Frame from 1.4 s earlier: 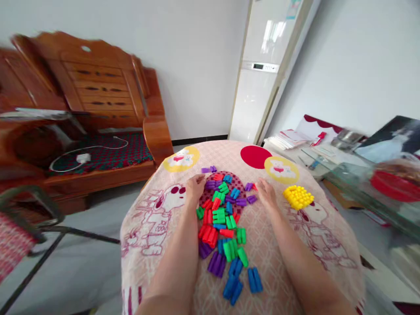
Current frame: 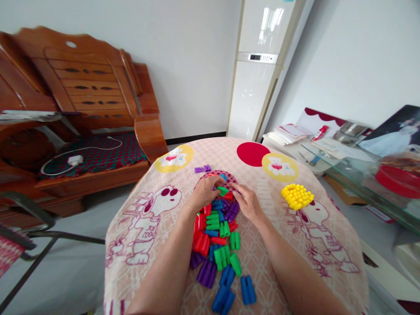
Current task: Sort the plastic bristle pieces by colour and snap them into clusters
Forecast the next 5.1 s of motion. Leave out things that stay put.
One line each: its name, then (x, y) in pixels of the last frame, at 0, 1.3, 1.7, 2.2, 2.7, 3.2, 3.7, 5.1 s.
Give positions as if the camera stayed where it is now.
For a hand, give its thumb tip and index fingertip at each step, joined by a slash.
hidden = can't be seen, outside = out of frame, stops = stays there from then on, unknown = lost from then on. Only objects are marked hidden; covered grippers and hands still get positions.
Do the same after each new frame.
green bristle piece: (223, 191) (253, 186) stops
green bristle piece: hidden (206, 198) (206, 198) (206, 198) (206, 198) (214, 189) (256, 178) (258, 183)
left hand: (217, 193)/(225, 186) (202, 179)/(207, 175) (202, 186)/(209, 178) (228, 190)/(233, 186) (197, 184)/(200, 185) (211, 192)/(210, 189) (219, 184)/(221, 180) (207, 184)/(212, 181)
right hand: (234, 192)/(228, 184) (257, 184)/(256, 179) (249, 188)/(245, 185) (235, 192)/(233, 186) (222, 204)/(218, 200) (227, 198)/(224, 195) (256, 180)/(256, 177) (216, 223)/(219, 223)

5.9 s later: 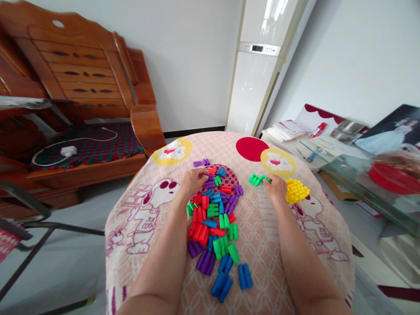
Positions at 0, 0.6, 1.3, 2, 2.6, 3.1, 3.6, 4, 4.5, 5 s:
green bristle piece: (213, 210) (213, 210) (244, 192) (264, 181) (260, 181) hidden hidden hidden hidden hidden
green bristle piece: (190, 208) (190, 208) (190, 208) (190, 208) (190, 208) (190, 208) (193, 205) (206, 200) (261, 171) (271, 168)
left hand: (206, 178)/(210, 175) (206, 178)/(210, 175) (197, 174)/(200, 172) (198, 175)/(202, 173) (198, 175)/(201, 173) (195, 174)/(197, 172) stops
right hand: (265, 180)/(264, 180) (263, 175)/(257, 172) (212, 214)/(212, 212) (267, 179)/(266, 175) (264, 174)/(263, 170) (189, 230)/(192, 228) (188, 223)/(192, 220) (209, 201)/(206, 206) (262, 172)/(264, 170) (271, 172)/(275, 170)

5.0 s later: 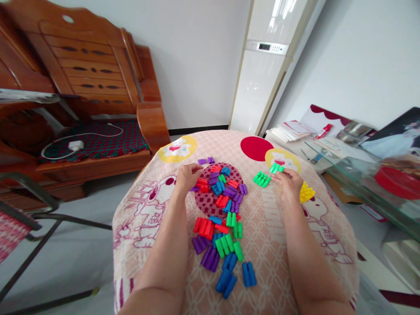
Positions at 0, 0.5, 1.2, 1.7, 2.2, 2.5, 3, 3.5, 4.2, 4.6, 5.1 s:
green bristle piece: (276, 168) (273, 170) (265, 175) hidden hidden hidden hidden hidden hidden hidden hidden
green bristle piece: (231, 220) (231, 220) (231, 220) (232, 219) (245, 195) (276, 186) (270, 182) hidden hidden hidden hidden
green bristle piece: (222, 179) (222, 179) (222, 179) (222, 179) (222, 179) (222, 179) (222, 179) (223, 177) (246, 177) (251, 176) (252, 174)
left hand: (200, 172)/(203, 169) (201, 173)/(204, 170) (202, 173)/(205, 171) (202, 174)/(204, 172) (202, 174)/(205, 172) (203, 174)/(205, 173) (202, 173)/(204, 172) (224, 179)/(226, 177) (244, 174)/(245, 175) (251, 169)/(250, 173) (249, 171)/(251, 170)
right hand: (277, 172)/(281, 170) (275, 171)/(276, 169) (271, 170)/(269, 168) (235, 217)/(229, 213) (246, 198)/(249, 199) (272, 185)/(271, 182) (276, 181)/(273, 178) (253, 188)/(249, 187) (261, 188)/(256, 186) stops

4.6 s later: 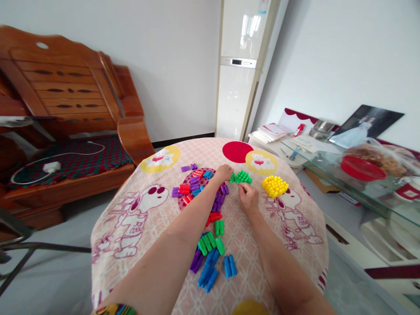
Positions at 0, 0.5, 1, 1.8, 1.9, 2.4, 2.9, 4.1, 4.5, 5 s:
green bristle piece: (219, 227) (219, 227) (219, 227) (217, 229) (213, 227) (239, 186) (233, 187) (237, 183) hidden hidden
wide green bristle piece: (207, 242) (207, 242) (207, 242) (207, 242) (207, 242) (207, 242) (207, 242) (207, 242) (204, 244) (238, 192)
left hand: (231, 171)/(231, 175) (230, 173)/(233, 172) (231, 168)/(234, 165) (183, 177)/(185, 175) stops
right hand: (240, 187)/(236, 186) (239, 186)/(236, 186) (239, 187)/(236, 186) (220, 233)/(225, 229) (218, 230)/(220, 227) (239, 190)/(240, 183) (237, 185)/(237, 185) (234, 186)/(235, 185) (210, 247)/(211, 238) (238, 187)/(241, 187)

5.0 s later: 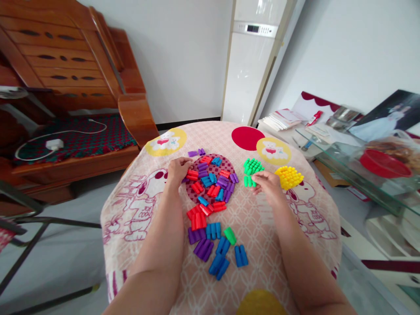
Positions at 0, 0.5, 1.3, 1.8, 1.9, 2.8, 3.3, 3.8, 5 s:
wide green bristle piece: (249, 181) (252, 181) (253, 178) (255, 175) (255, 175) hidden hidden hidden hidden
green bristle piece: (230, 235) (230, 235) (230, 235) (230, 235) (230, 235) (243, 184) (245, 180) (250, 174) hidden
right hand: (251, 177)/(253, 176) (253, 182)/(254, 174) (257, 182)/(256, 177) (260, 175)/(259, 172) (261, 175)/(259, 173) (244, 185)/(242, 179) (247, 177)/(249, 177) (249, 174)/(252, 172) (240, 179)/(237, 177)

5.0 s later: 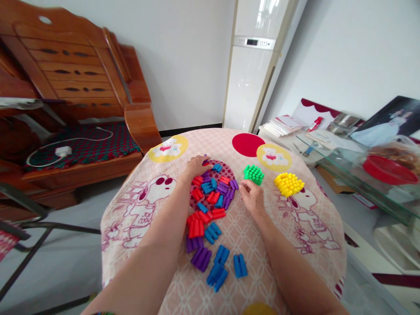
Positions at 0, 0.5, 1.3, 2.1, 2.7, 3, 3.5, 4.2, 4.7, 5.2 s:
purple bristle piece: hidden hidden (179, 176) (206, 169) hidden hidden hidden hidden hidden hidden
purple bristle piece: hidden hidden hidden hidden (258, 196) (267, 201) stops
purple bristle piece: hidden hidden (240, 214) (240, 214) (240, 214) (240, 214) (239, 212) (259, 201) (270, 194) (268, 193)
left hand: (212, 167)/(211, 161) (203, 177)/(206, 179) (178, 178)/(180, 171) (206, 177)/(207, 169) (216, 198)/(226, 198) (220, 203)/(229, 202) (222, 190)/(226, 188) (242, 193)/(241, 190) (258, 201)/(255, 199) (264, 202)/(260, 199)
right hand: (240, 186)/(237, 183) (232, 191)/(229, 188) (230, 196)/(228, 198) (232, 190)/(230, 180) (260, 187)/(258, 187) (266, 192)/(264, 193) (240, 217)/(239, 210) unknown

